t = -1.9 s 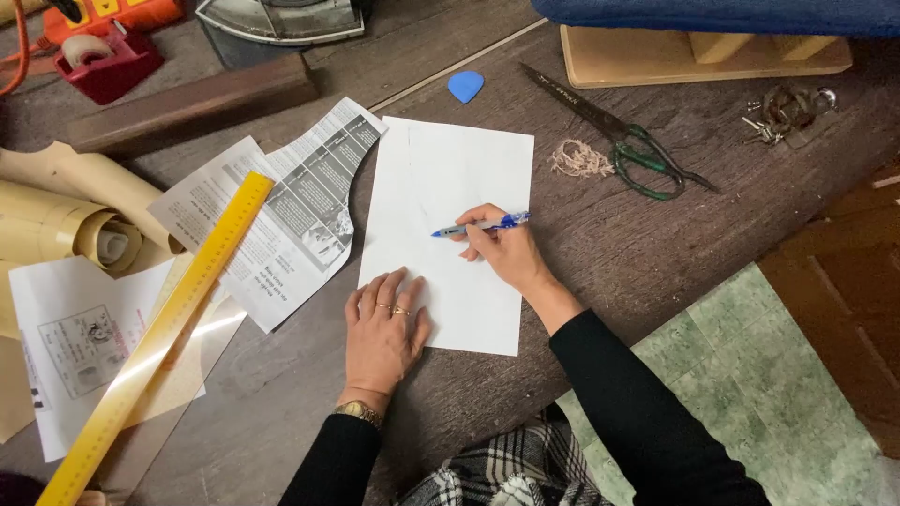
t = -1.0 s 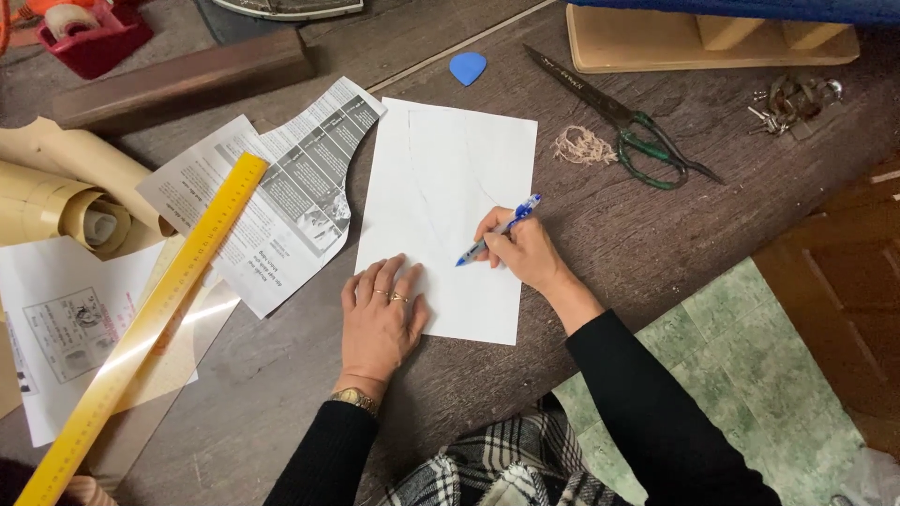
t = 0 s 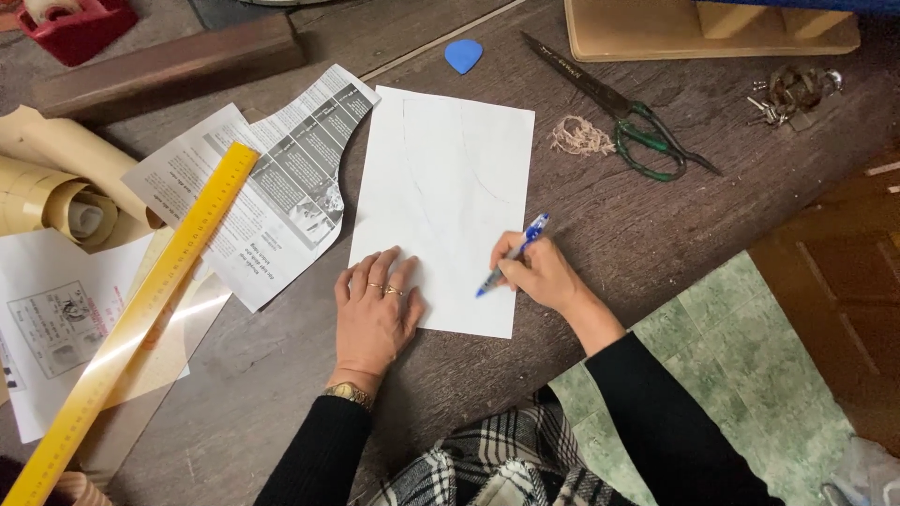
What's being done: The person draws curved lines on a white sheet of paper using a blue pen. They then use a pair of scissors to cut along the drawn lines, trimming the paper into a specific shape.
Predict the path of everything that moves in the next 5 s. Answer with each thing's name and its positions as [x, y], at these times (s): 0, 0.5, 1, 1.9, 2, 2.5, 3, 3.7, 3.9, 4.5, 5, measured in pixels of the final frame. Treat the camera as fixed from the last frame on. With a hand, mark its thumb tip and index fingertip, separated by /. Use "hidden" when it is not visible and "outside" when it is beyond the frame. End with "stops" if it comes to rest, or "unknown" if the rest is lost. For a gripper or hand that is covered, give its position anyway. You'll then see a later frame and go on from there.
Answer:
blue pen: [512, 256] [519, 262] [524, 271] [530, 284] [526, 273] [524, 268] [532, 282] [534, 280] [541, 289] [583, 249] [577, 252]
left hand: [414, 294]/[412, 260] [414, 292]/[413, 260] [415, 292]/[414, 260] [414, 293]/[413, 260] [414, 294]/[413, 259] [415, 292]/[414, 260] [414, 292]/[413, 260] [414, 293]/[413, 260] [414, 293]/[413, 260] [413, 294]/[413, 261] [356, 292]/[334, 265]
right hand: [501, 262]/[493, 266] [507, 271]/[498, 273] [513, 281]/[506, 284] [515, 295]/[510, 298] [510, 281]/[502, 284] [507, 277]/[496, 277] [516, 288]/[510, 293] [518, 287]/[510, 292] [527, 297]/[519, 302] [571, 242]/[553, 229] [561, 246]/[548, 227]

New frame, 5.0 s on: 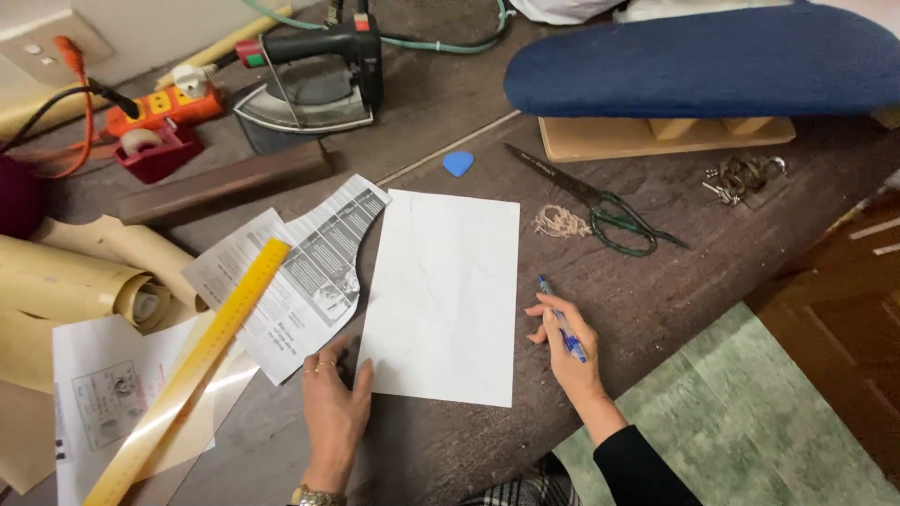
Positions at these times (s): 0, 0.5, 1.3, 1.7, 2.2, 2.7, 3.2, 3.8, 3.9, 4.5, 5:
white sheet of paper: [443, 295] [442, 296] [403, 300] [378, 305] stops
blue pen: [562, 320] [545, 324] [551, 314] [510, 272] [501, 252] [501, 254] [502, 256] [512, 319] stops
left hand: [367, 363]/[348, 338] [385, 375]/[358, 347] [330, 395]/[331, 399] [315, 391]/[320, 397] stops
right hand: [548, 315]/[536, 299] [530, 326]/[528, 304] [541, 313]/[541, 292] [506, 278]/[500, 260] [497, 257]/[488, 242] [499, 260]/[489, 246] [497, 260]/[488, 247] [489, 324]/[484, 316] stops

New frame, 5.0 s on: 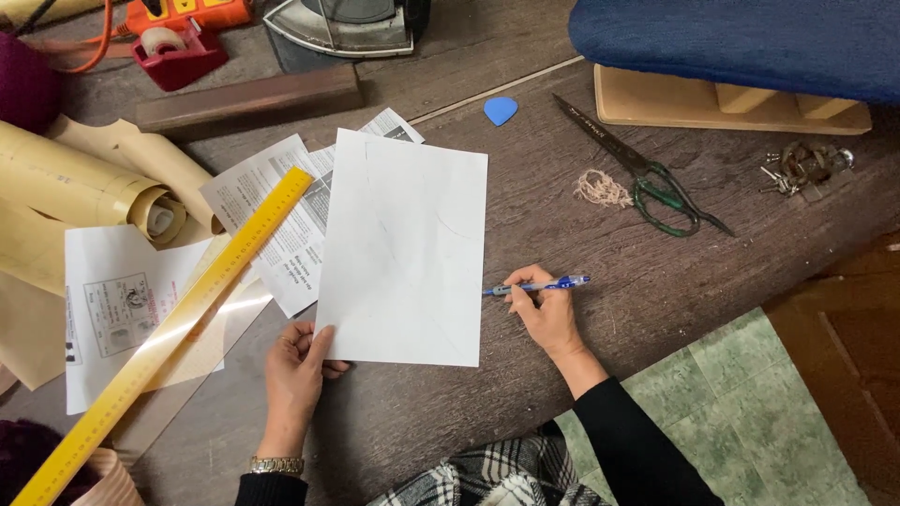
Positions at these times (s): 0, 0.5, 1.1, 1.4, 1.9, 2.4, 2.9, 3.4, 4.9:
white sheet of paper: [404, 247] [404, 248] [406, 251] [406, 253] [403, 255] [403, 256] [404, 253] [405, 255] [419, 275]
blue pen: [536, 287] [532, 288] [534, 288] [546, 258] [524, 207] [531, 203] stops
large green-handled scissors: [638, 166] [638, 166] [638, 166] [638, 166] [638, 166] [638, 166] [640, 169] [637, 166] [584, 202]
left hand: [328, 329]/[329, 335] [328, 329]/[328, 333] [327, 329]/[329, 334] [328, 329]/[329, 335] [328, 327]/[327, 332] [327, 328]/[329, 334] [328, 329]/[327, 332] [328, 330]/[331, 337] [338, 346]/[338, 347]
right hand: [514, 286]/[508, 285] [511, 289]/[506, 288] [515, 286]/[509, 284] [530, 246]/[520, 240] [537, 218]/[517, 184] [646, 183]/[640, 157] [665, 214]/[672, 175] [667, 215]/[670, 168] [589, 234]/[583, 228]

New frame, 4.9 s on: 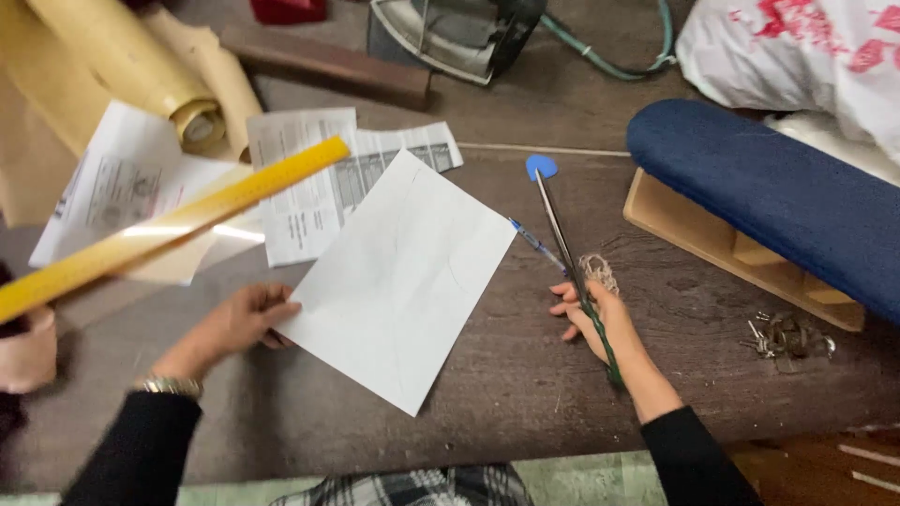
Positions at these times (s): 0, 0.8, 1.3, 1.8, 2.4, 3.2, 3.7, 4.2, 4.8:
white sheet of paper: [402, 277] [376, 357] [417, 340] [414, 342] [412, 346] [411, 345] [412, 338] stops
large green-handled scissors: [577, 278] [559, 293] [597, 321] [602, 324] [600, 331] [590, 331] [582, 331] [576, 336] [569, 331]
left hand: [300, 307]/[300, 309] [279, 298]/[279, 299] [304, 330]/[300, 316] [525, 401]/[518, 323] [534, 361]/[532, 317] [502, 372]/[509, 328] [467, 302]/[457, 271] [450, 289]/[442, 261] [448, 290]/[441, 261]
right hand: [569, 309]/[567, 300] [550, 315]/[546, 312] [587, 337]/[593, 345] [599, 342]/[608, 315] [593, 350]/[600, 320] [591, 342]/[585, 366] [584, 340]/[581, 364] [579, 346]/[574, 365] [576, 344]/[571, 365]

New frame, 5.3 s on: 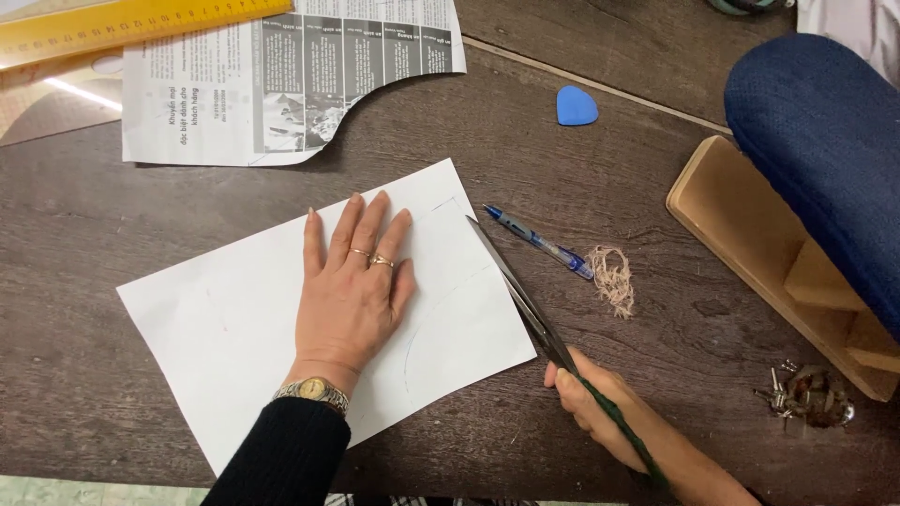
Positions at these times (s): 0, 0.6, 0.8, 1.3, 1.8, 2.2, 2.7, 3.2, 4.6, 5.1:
right hand: [559, 368]/[548, 391] [560, 363]/[549, 389] [558, 366]/[545, 388] [558, 367]/[546, 389] [558, 366]/[545, 392] [574, 430]/[565, 354] [564, 432]/[559, 358] [556, 382]/[561, 347] [554, 371]/[564, 350] [555, 368]/[546, 390]

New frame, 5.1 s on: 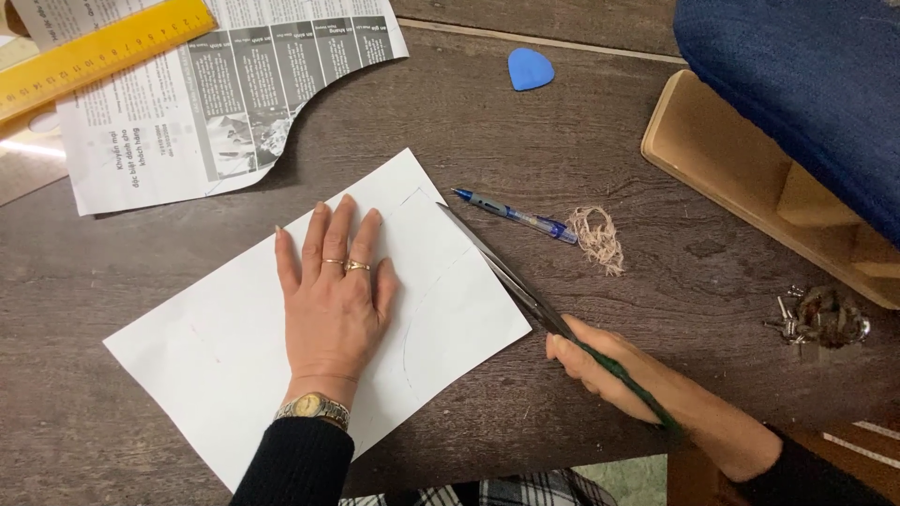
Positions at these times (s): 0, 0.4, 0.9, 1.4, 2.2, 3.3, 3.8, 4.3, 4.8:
large green-handled scissors: [554, 322] [553, 323] [553, 322] [554, 324] [552, 325] [542, 313] [541, 313] [538, 307] [536, 304]
right hand: [554, 339]/[551, 362] [551, 343]/[537, 343] [549, 340]/[564, 364] [547, 339]/[569, 365] [542, 337]/[538, 364] [534, 321]/[553, 301] [533, 322]/[553, 301] [528, 314]/[549, 295] [526, 314]/[547, 293]

